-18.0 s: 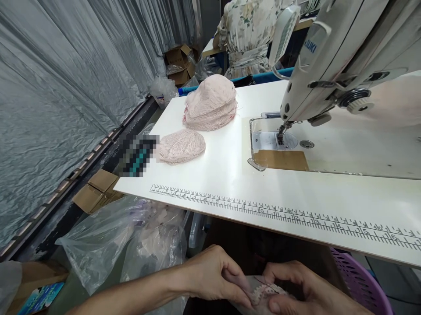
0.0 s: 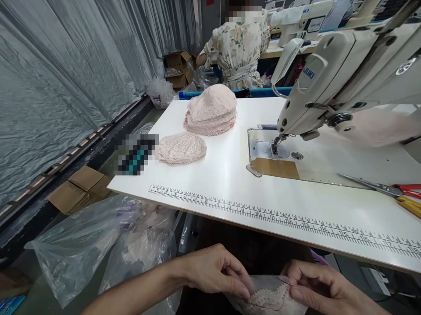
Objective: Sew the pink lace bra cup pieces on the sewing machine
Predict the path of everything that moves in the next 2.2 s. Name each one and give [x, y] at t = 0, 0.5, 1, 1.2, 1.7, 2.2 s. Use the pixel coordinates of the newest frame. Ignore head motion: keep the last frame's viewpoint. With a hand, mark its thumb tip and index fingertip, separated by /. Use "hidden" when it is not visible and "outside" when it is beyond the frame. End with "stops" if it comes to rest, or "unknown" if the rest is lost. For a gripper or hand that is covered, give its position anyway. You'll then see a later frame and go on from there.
pink lace bra cup with mesh lining: [266, 296] [266, 288] [241, 193] [213, 136] [216, 112] [207, 107]
left hand: [253, 299]/[260, 295] [254, 296]/[260, 294] [203, 231]/[213, 227] [194, 126]/[200, 132] [205, 97]/[203, 95] [195, 161]/[192, 158]

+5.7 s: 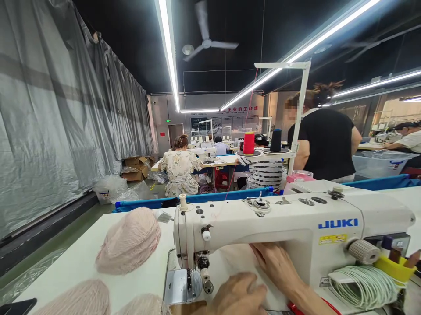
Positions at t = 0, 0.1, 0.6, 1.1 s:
sheer pale pink mesh piece: [240, 262] [252, 261] outside hidden
left hand: outside/[269, 298] [261, 291]/[265, 262] [287, 282]/[297, 310] unknown
right hand: [248, 246]/[249, 243] [261, 251]/[254, 249] unknown

